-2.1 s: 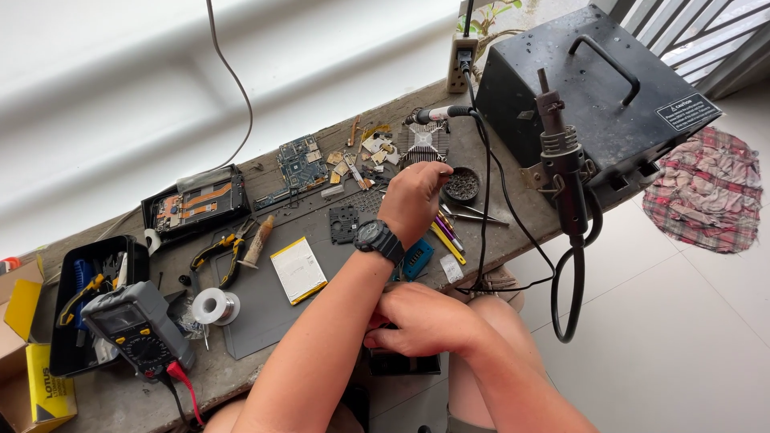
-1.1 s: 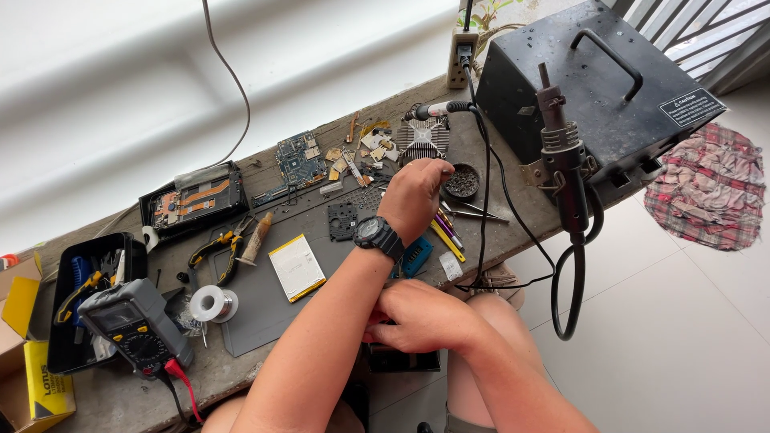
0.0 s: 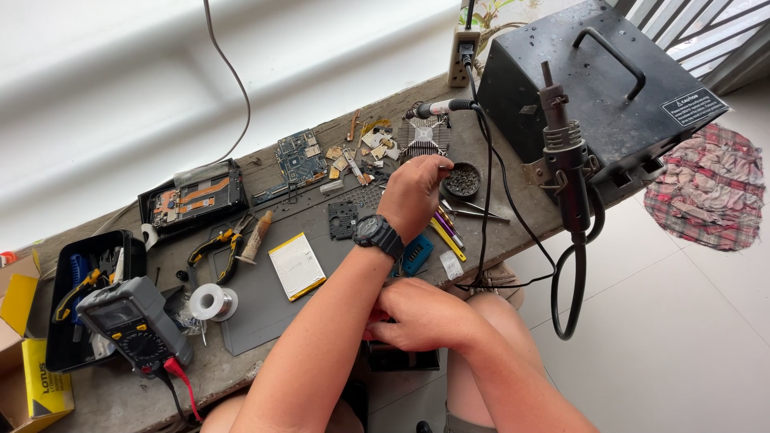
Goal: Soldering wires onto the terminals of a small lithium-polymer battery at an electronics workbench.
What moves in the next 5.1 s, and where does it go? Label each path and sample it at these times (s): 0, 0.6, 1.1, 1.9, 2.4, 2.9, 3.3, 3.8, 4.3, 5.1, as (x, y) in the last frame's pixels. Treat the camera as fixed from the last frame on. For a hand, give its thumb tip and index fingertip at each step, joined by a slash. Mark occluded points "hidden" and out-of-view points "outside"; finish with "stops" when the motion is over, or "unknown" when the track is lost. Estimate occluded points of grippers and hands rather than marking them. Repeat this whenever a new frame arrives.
silver metal tweezers: (444, 168) (407, 166) (293, 235) (255, 284) (248, 289) (287, 308) (279, 312) (282, 305) (263, 318) (285, 320)
white-handled soldering iron: (437, 108) (437, 108) (437, 108) (437, 108) (437, 108) (437, 108) (437, 108) (455, 100) (448, 284) (421, 300)
left hand: (439, 175)/(451, 167) (420, 171)/(424, 165) (306, 239)/(303, 226) (272, 283)/(259, 273) (252, 307)/(241, 320) (285, 324)/(280, 311) (277, 323)/(278, 308) (273, 322)/(283, 309) (265, 317)/(266, 320) (291, 313)/(289, 317)
right hand: (369, 331)/(380, 332) (360, 330)/(365, 324) (364, 332)/(353, 316) (432, 214)/(425, 217) (414, 223)/(412, 226) (416, 221)/(414, 227) (431, 202)/(433, 190) (436, 96)/(439, 97) (458, 272)/(450, 269) (415, 292)/(423, 290)

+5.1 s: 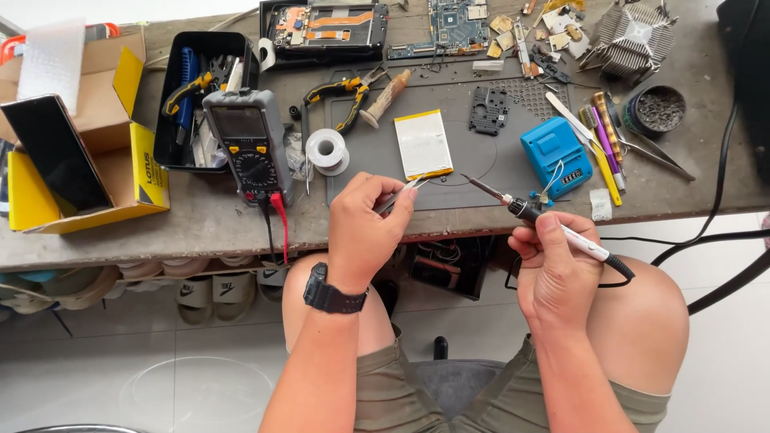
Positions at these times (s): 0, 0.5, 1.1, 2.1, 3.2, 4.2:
white-handled soldering iron: (551, 226) (712, 186) (720, 64) (692, 48) (681, 72) (735, 79)
right hand: (547, 216)/(554, 217) (691, 162)/(704, 157) (686, 45)/(699, 38) (666, 30)/(677, 33) (656, 69)/(671, 51) (733, 48)/(725, 71)

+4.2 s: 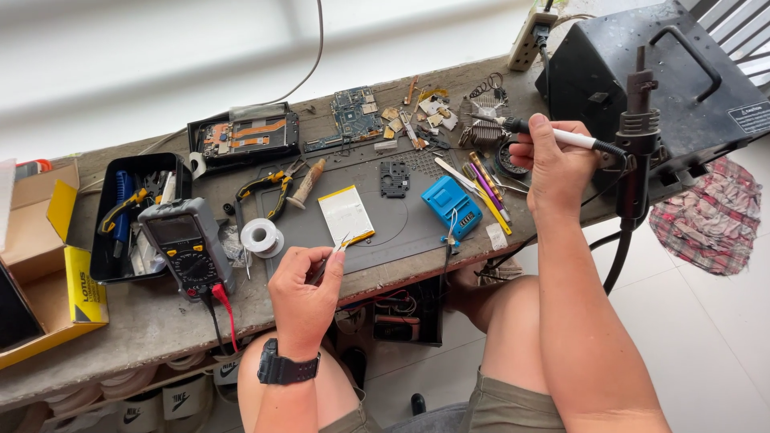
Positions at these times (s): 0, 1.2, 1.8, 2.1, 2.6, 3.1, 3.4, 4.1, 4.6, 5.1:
white-handled soldering iron: (545, 132) (511, 121) (512, 136) (504, 140) (539, 134) (524, 124) (520, 123) (518, 129) (547, 144) (552, 142)
right hand: (537, 113)/(540, 127) (491, 109)/(505, 115) (495, 134)/(504, 123) (493, 142)/(497, 130) (528, 112)/(532, 130) (507, 105)/(517, 123) (503, 104)/(514, 121) (502, 114)/(513, 123) (532, 136)/(543, 133) (535, 138)/(547, 129)

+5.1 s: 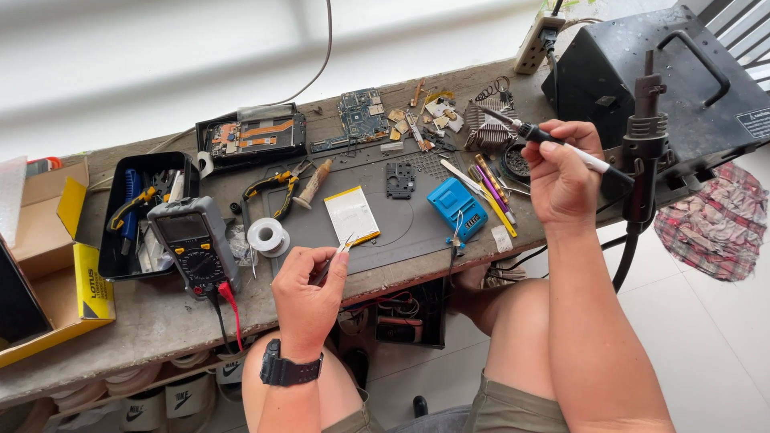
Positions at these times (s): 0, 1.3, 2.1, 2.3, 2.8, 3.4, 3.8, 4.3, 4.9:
white-handled soldering iron: (559, 147) (506, 141) (507, 142) (510, 145) (506, 144) (521, 146) (545, 133) (526, 132) (520, 136)
right hand: (542, 142)/(554, 134) (492, 140)/(485, 134) (496, 143)/(488, 140) (498, 146)/(490, 144) (495, 146)/(487, 143) (503, 147)/(503, 139) (533, 122)/(538, 120) (509, 121)/(517, 122) (505, 134)/(510, 125)

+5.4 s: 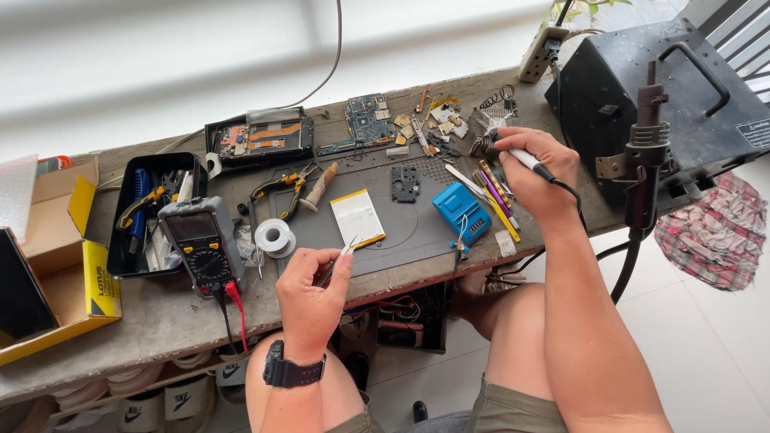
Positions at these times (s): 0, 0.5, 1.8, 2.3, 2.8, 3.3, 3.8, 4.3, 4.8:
white-handled soldering iron: (515, 152) (507, 155) (540, 137) (537, 138) (521, 140) (515, 152) (510, 154) (555, 144) (539, 139)
right hand: (501, 152)/(496, 146) (497, 154)/(488, 155) (522, 118)/(532, 128) (518, 122)/(527, 127) (504, 137)/(512, 130) (498, 153)/(493, 148) (496, 150)/(491, 153) (543, 130)/(551, 134) (524, 122)/(533, 134)

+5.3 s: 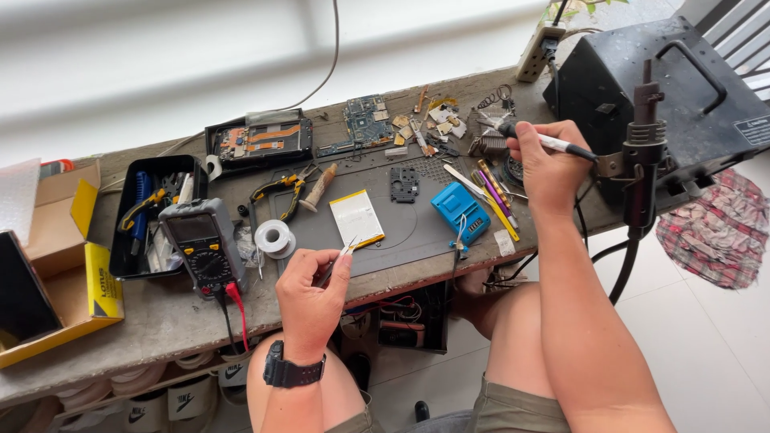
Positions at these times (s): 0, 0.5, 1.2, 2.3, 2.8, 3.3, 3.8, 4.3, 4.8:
white-handled soldering iron: (537, 138) (523, 155) (457, 253) (460, 244) stops
left hand: (345, 256)/(342, 258) (337, 256)/(336, 257) (348, 259)/(343, 257) (363, 255)/(355, 254) stops
right hand: (520, 121)/(530, 133) (512, 139)/(520, 147) (445, 242)/(453, 243) (447, 234)/(454, 238) stops

